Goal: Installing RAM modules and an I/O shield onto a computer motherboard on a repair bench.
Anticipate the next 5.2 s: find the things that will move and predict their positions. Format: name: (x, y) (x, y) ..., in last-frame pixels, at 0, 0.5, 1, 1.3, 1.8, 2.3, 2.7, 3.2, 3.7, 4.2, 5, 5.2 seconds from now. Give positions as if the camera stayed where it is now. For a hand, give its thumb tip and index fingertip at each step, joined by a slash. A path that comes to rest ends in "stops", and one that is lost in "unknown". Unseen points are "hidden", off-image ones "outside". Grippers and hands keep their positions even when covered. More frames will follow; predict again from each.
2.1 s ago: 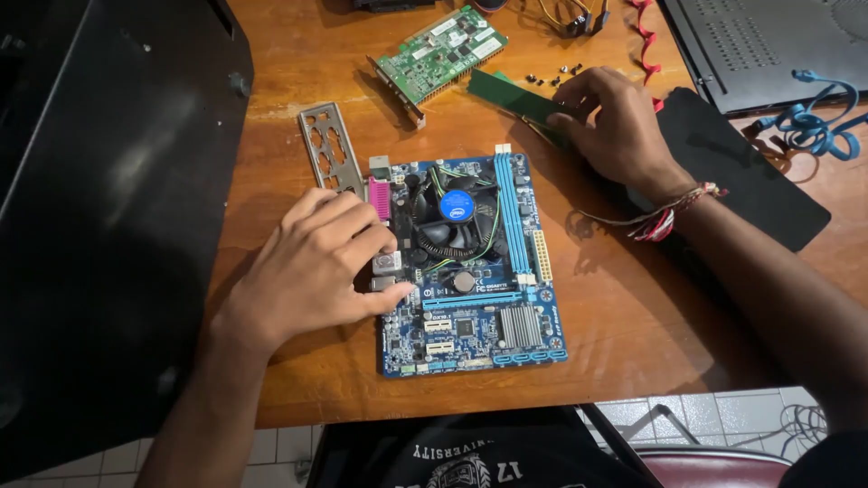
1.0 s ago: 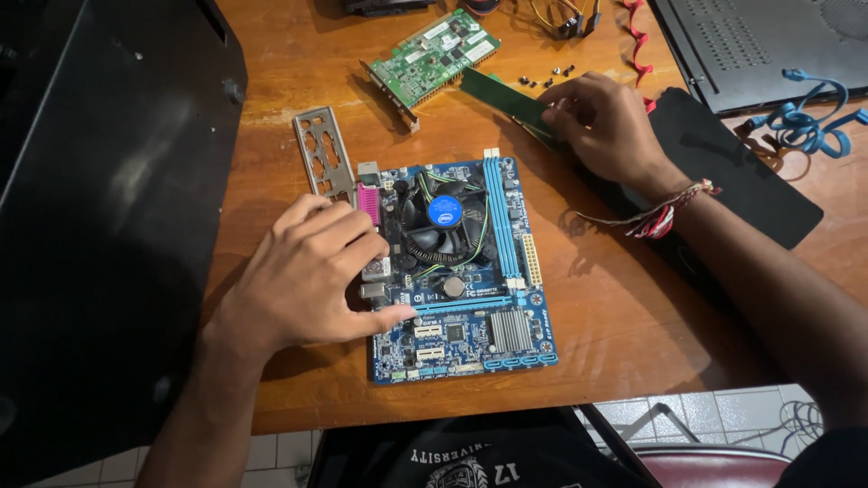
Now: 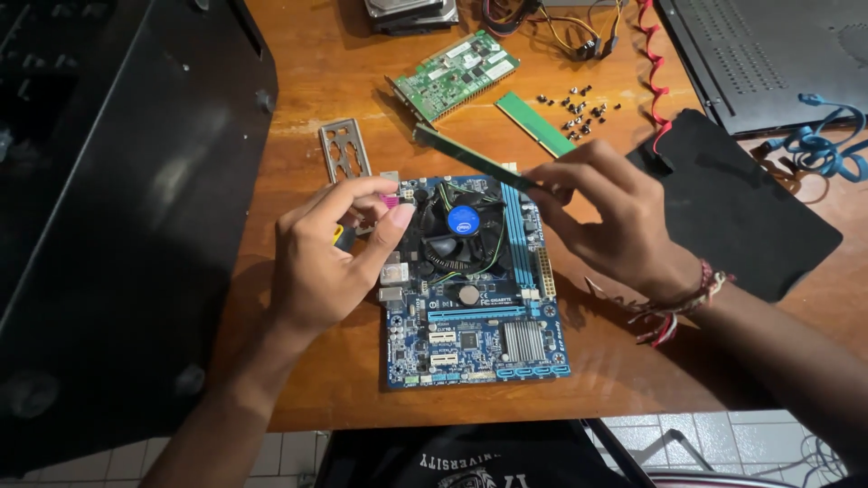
green RAM module with white label: (477, 161) (454, 214) (449, 221) (449, 221) (446, 224) (432, 212) (426, 224) (445, 239) (472, 228) (475, 212) stops
left hand: (404, 211)/(396, 188) (407, 216)/(412, 233) (402, 216)/(402, 238) (403, 216)/(414, 224) (400, 212)/(415, 208) (396, 186)/(417, 194) (421, 171)/(440, 189) (483, 206)/(491, 205) (469, 221)/(479, 207) (447, 203)/(445, 191) (446, 202)/(441, 189) (443, 201)/(439, 186)
right hand: (531, 193)/(528, 178) (509, 246)/(497, 242) (511, 263)/(494, 257) (508, 265)/(493, 260) (494, 277)/(486, 280) (469, 300)/(474, 304) (502, 299)/(500, 273) (529, 212)/(509, 173) (555, 204)/(548, 180) (552, 204)/(553, 191) (543, 222)/(547, 204) (542, 224)/(546, 205)

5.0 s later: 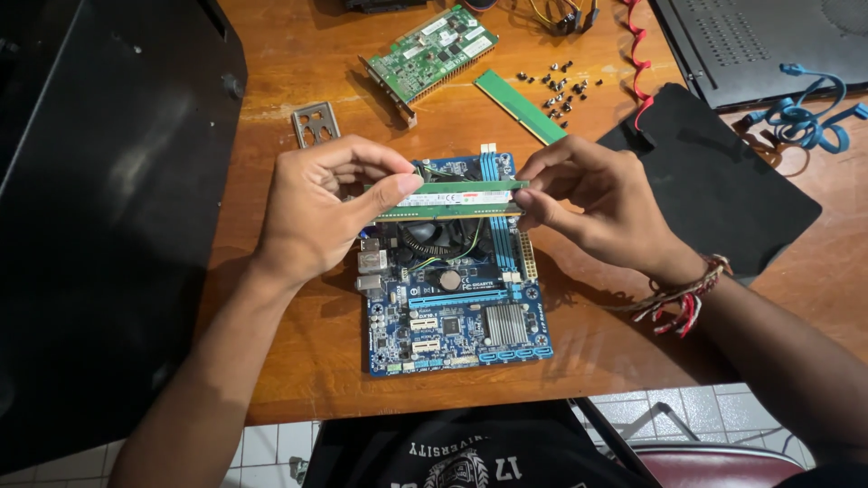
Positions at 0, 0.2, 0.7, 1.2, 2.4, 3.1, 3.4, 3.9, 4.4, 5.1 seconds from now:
green RAM module with white label: (446, 201) (447, 201) (450, 192) (450, 198) (445, 210) (444, 213) (449, 211) (477, 208) (480, 211) (482, 202)
left hand: (419, 186)/(413, 173) (416, 185)/(411, 170) (416, 185)/(411, 165) (413, 182)/(409, 160) (417, 203)/(413, 202) (426, 216)/(419, 206) (430, 219)/(422, 204) (460, 272)/(461, 229) (475, 300)/(475, 238) (502, 281)/(481, 236)
right hand: (521, 203)/(525, 185) (520, 206)/(523, 186) (536, 197)/(531, 168) (534, 205)/(530, 180) (526, 196)/(520, 180) (523, 192)/(516, 175) (526, 189)/(519, 171) (523, 174)/(526, 143) (511, 163)/(512, 148) (516, 160)/(491, 141)

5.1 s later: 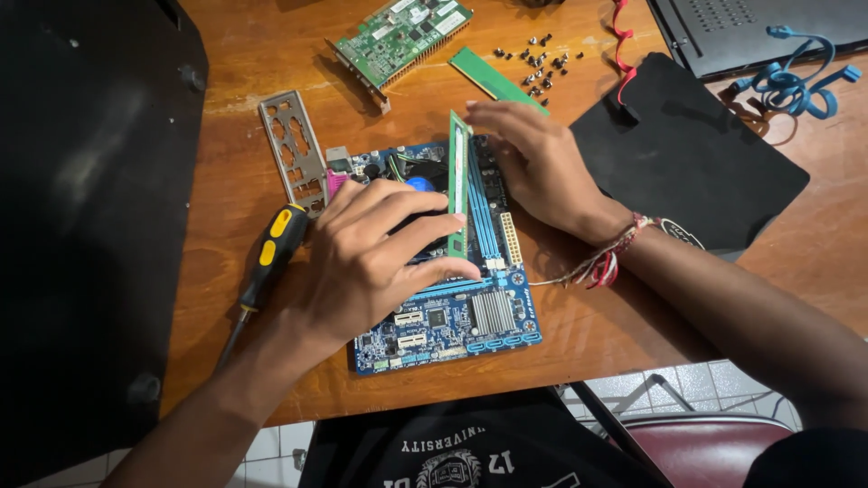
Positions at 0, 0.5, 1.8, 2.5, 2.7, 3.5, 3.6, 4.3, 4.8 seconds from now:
green RAM module with white label: (458, 186) (444, 176) (412, 167) (412, 167) (398, 143) (343, 127) (349, 131) (371, 140) (374, 145)
left hand: (484, 267)/(460, 222) (474, 257)/(444, 209) (421, 246)/(394, 207) (403, 193)/(391, 168) (372, 163)/(358, 149) (332, 147)/(328, 139) (341, 152)/(337, 144) (359, 165)/(367, 160) (364, 165)/(371, 166)
right hand: (494, 139)/(467, 120) (488, 140)/(461, 126) (454, 124)/(457, 128) (450, 126)/(450, 127) (452, 126)/(451, 127) (449, 124)/(447, 129) (449, 123)/(447, 128) (449, 121)/(446, 128) (444, 118)/(454, 132)

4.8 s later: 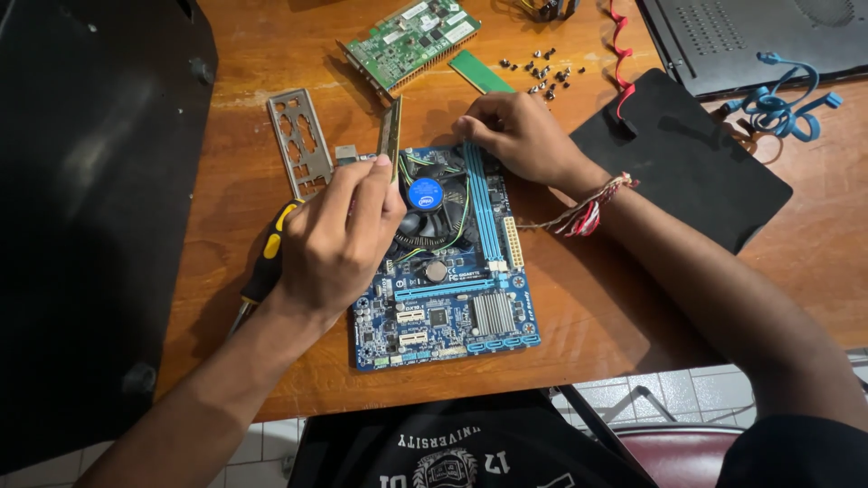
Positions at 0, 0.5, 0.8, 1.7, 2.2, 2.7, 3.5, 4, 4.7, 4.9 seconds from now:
left hand: (378, 164)/(385, 165) (374, 161)/(381, 168) (387, 172)/(391, 167) stops
right hand: (453, 123)/(461, 138) (494, 129)/(491, 112) (511, 162)/(500, 145) (509, 156)/(487, 132) (505, 152)/(477, 132) (504, 152)/(478, 129) stops

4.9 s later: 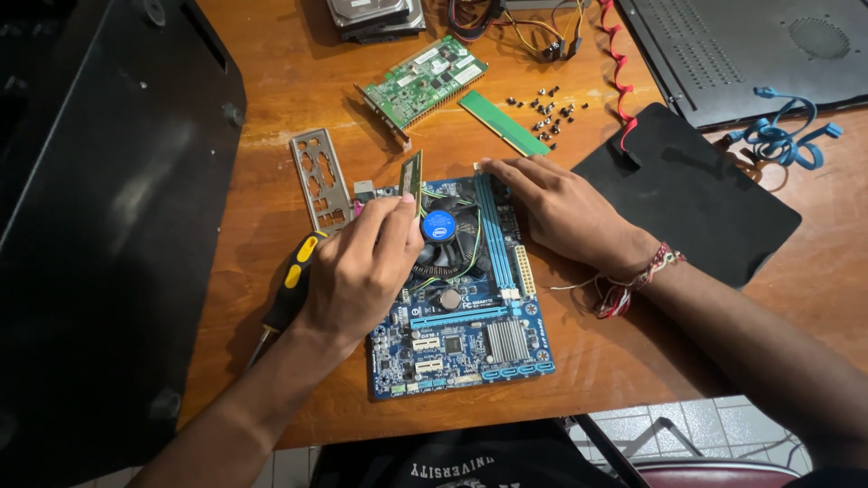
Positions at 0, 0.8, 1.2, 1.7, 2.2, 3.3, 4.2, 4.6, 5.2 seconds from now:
green RAM module with white label: (411, 188) (411, 189) (409, 188) (408, 188) (410, 188) (414, 190) (414, 190) (418, 182) (428, 182)
right hand: (516, 185)/(487, 165) (546, 208)/(502, 198) (558, 238)/(516, 254) (553, 306)/(508, 287) (543, 324)/(512, 303) (581, 298)/(518, 298) (563, 292)/(516, 299) (550, 297)/(514, 294) (551, 296)/(516, 295)

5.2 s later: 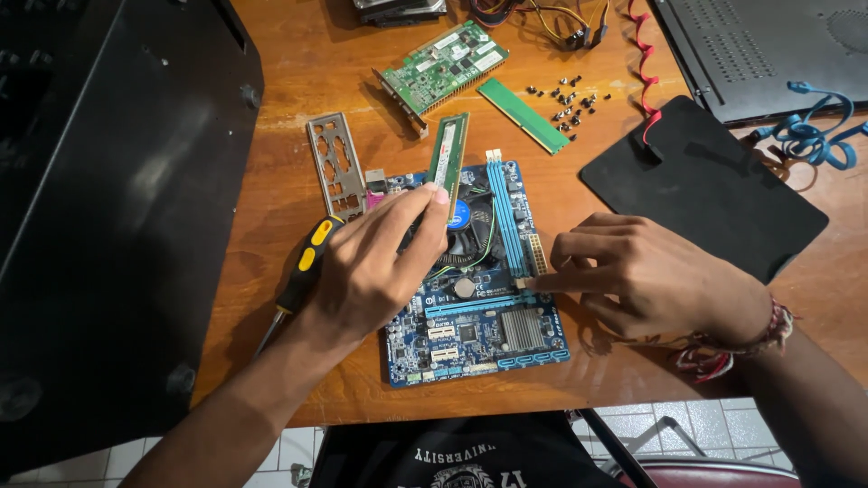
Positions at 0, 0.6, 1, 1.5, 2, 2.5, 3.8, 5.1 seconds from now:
green RAM module with white label: (445, 168) (496, 207) (494, 215) (492, 207) (497, 202) (495, 207) (494, 213) (499, 208)
left hand: (438, 201)/(443, 198) (452, 238)/(460, 230) (438, 218)/(444, 206) (416, 192)/(434, 184) (440, 208)/(440, 171) (450, 206)/(441, 168) (457, 228)/(436, 208) (450, 206)/(438, 172)
right hand: (564, 288)/(529, 286) (559, 204)/(581, 176) (551, 228)/(560, 183) (544, 237)/(565, 194) (549, 243)/(577, 197) (543, 249)/(576, 214) (552, 219)/(564, 168) (564, 226)/(559, 205)

